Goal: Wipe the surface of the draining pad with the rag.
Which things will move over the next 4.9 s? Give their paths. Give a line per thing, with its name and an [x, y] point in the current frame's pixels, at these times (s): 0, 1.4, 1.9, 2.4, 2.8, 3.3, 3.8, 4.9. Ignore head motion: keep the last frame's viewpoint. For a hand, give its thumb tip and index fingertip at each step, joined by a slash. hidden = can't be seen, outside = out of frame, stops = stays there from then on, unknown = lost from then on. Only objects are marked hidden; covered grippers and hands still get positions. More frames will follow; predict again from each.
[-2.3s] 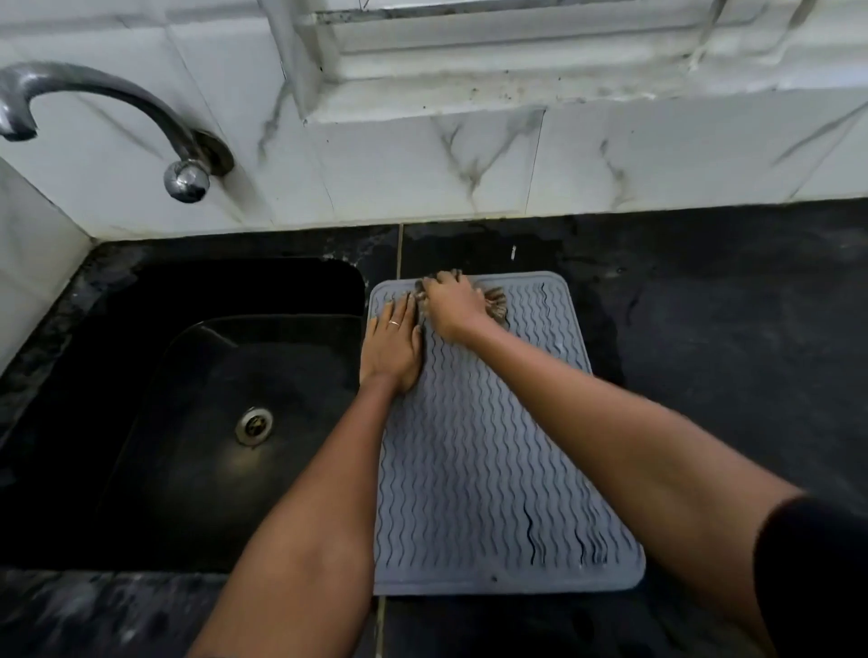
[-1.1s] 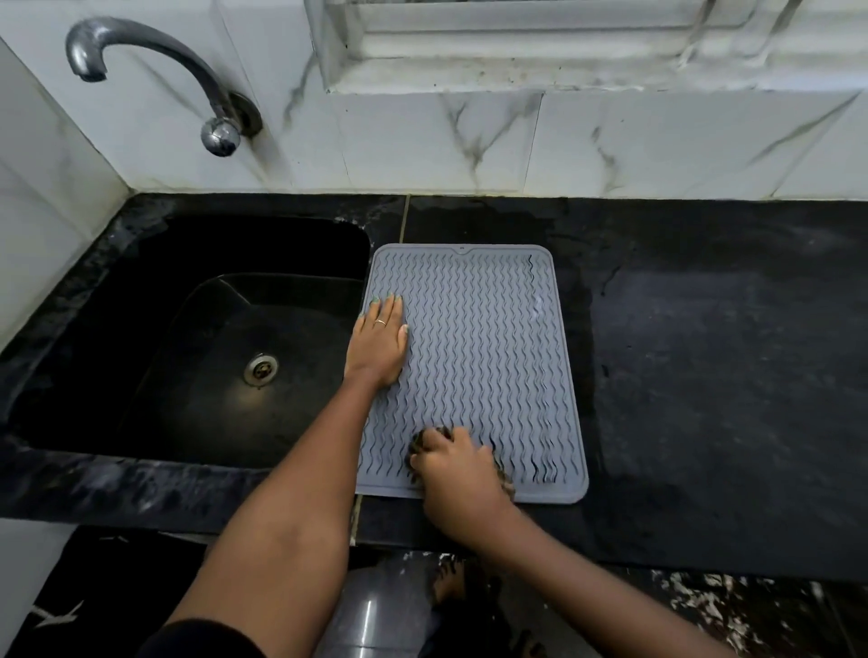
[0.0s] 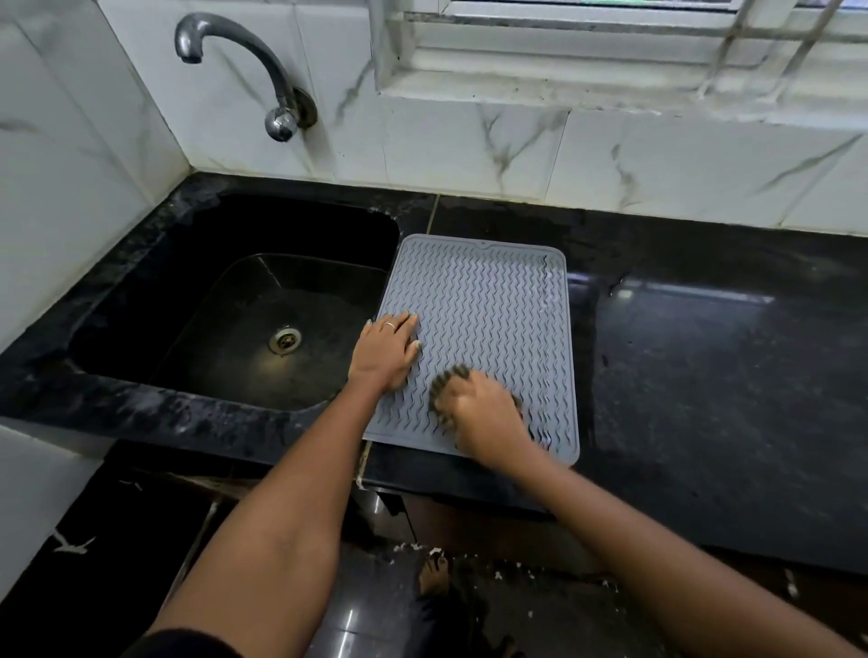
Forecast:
brown checkered rag: [453, 388] [447, 255] [413, 349] [430, 266] [428, 259] [413, 375] [414, 386] [416, 298]
left hand: [416, 337]/[412, 312] [421, 243]/[421, 248] [418, 247]/[421, 249] [408, 260]/[416, 252] [407, 260]/[416, 253] [409, 255]/[416, 252] [407, 267]/[416, 267] [406, 236]/[409, 237]
right hand: [448, 404]/[443, 398] [441, 232]/[442, 228] [405, 322]/[407, 322] [423, 274]/[432, 262] [427, 262]/[426, 251] [411, 379]/[406, 377] [400, 397]/[393, 376] [408, 285]/[399, 278]

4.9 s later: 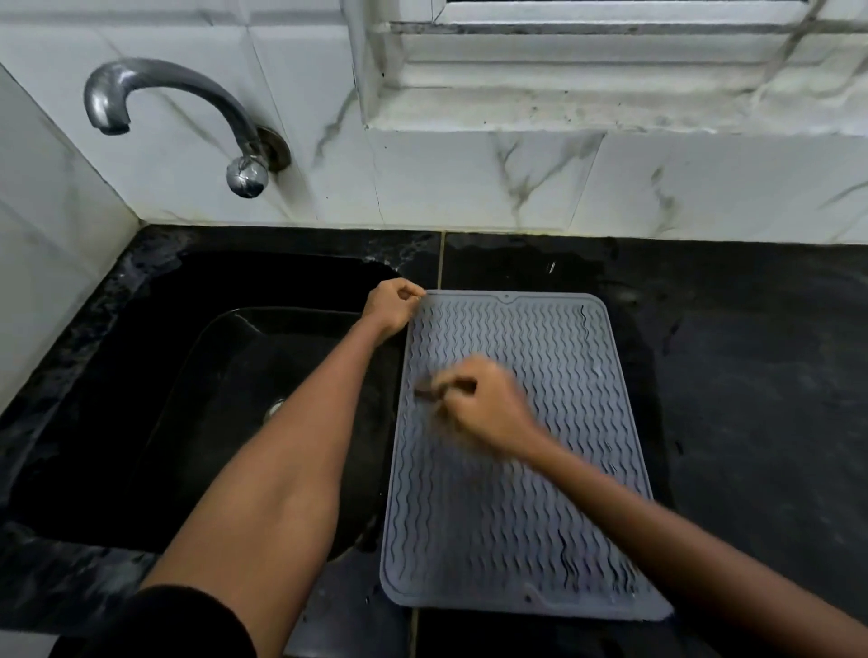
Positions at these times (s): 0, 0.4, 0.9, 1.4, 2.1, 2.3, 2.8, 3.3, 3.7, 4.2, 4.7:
brown checkered rag: [454, 414] [431, 293] [425, 319] [427, 411] [432, 447] [463, 359] [440, 510] [443, 547] [457, 503] [499, 522] [519, 394]
left hand: [418, 300]/[421, 298] [407, 293]/[417, 292] [406, 287]/[416, 289] [405, 289]/[419, 289] [414, 311]/[427, 304] [414, 326]/[433, 323] [422, 341]/[432, 323] [451, 358]/[430, 322] [450, 373]/[431, 336] [486, 363]/[465, 388] [529, 348]/[506, 374]
right hand: [441, 391]/[432, 392] [426, 306]/[425, 292] [424, 322]/[413, 317] [417, 411]/[416, 410] [421, 435]/[423, 437] [436, 363]/[422, 337] [410, 492]/[392, 493] [426, 586]/[417, 570] [413, 511]/[400, 490] [478, 483]/[447, 482] [501, 426]/[540, 361]

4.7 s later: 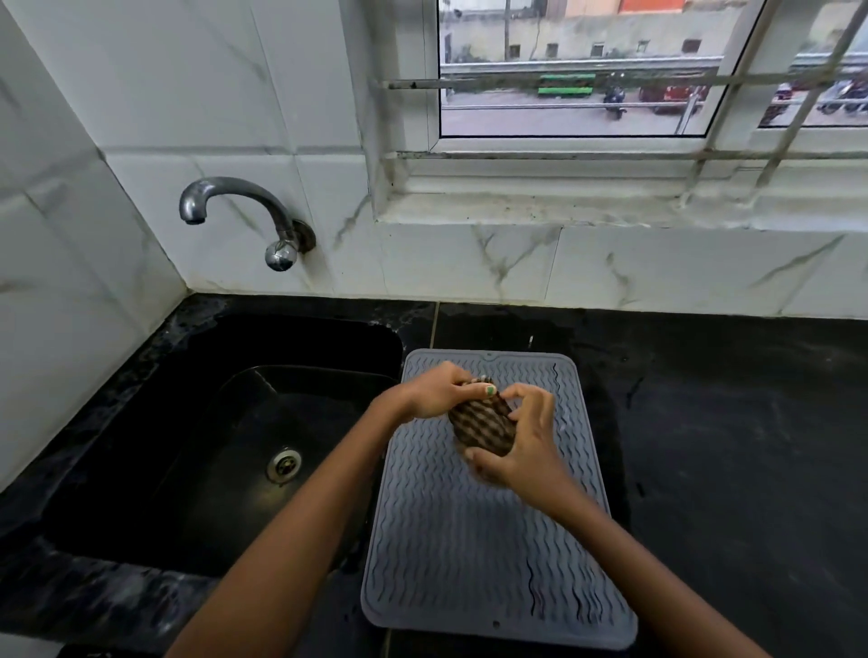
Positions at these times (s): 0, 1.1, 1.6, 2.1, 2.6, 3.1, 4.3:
brown checkered rag: [483, 423] [488, 391] [495, 457] [509, 428] [564, 416] [496, 355] [569, 357]
left hand: [492, 385]/[473, 407] [475, 323]/[493, 324] [471, 445]/[466, 467] [497, 455]/[500, 417] [546, 404]/[562, 414] [502, 378]/[487, 349] [498, 377]/[487, 351]
right hand: [468, 450]/[499, 395] [508, 374]/[518, 363] [528, 465]/[518, 452] [492, 452]/[500, 417] [568, 395]/[572, 390] [501, 362]/[494, 341] [579, 358]/[567, 350]

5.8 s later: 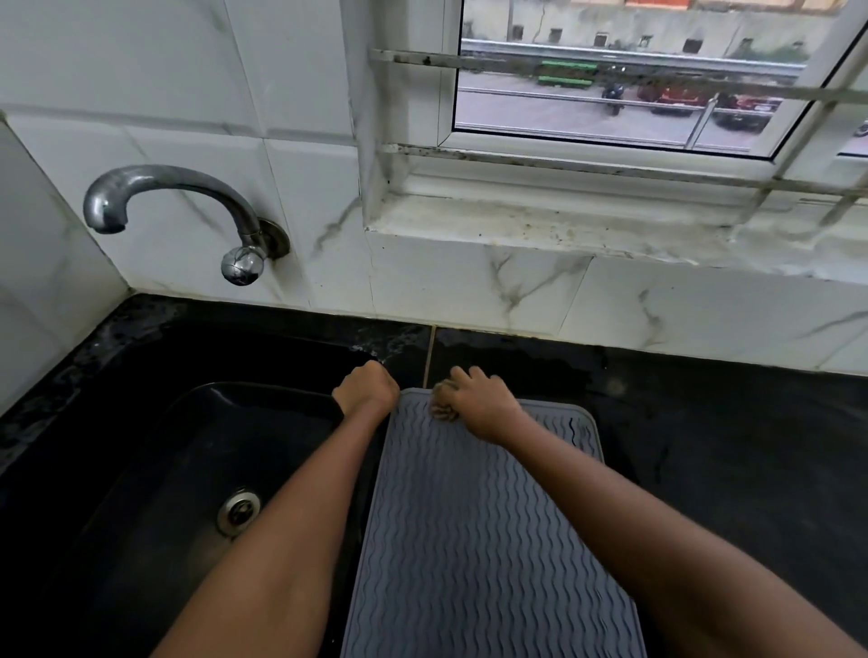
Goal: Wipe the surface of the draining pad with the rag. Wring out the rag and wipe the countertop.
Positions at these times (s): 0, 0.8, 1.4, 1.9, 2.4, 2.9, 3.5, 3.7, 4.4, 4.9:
brown checkered rag: [446, 403] [497, 434] outside [560, 567] outside outside outside outside outside outside
left hand: [387, 383]/[390, 387] [463, 446]/[458, 411] [464, 474]/[456, 428] [485, 512]/[475, 522] outside/[645, 639] outside/[700, 641] outside/[730, 652] outside/[707, 608] outside outside
right hand: [466, 411]/[441, 383] [508, 437]/[504, 412] outside [543, 548]/[527, 561] outside outside outside outside/[807, 642] outside outside

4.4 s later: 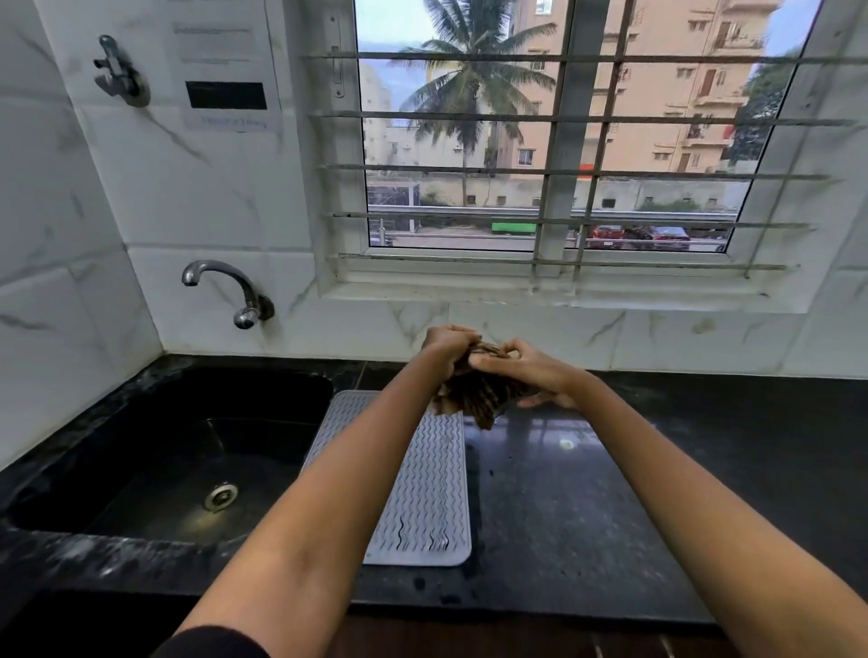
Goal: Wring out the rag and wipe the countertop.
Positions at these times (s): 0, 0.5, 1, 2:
brown checkered rag: [480, 389] [511, 416] [515, 555] [506, 546]
left hand: [479, 341]/[478, 339] [503, 370]/[498, 381] [487, 498]/[484, 500] [503, 576]/[506, 541]
right hand: [472, 366]/[490, 358] [553, 379]/[540, 388] [540, 514]/[541, 520] [503, 574]/[508, 553]

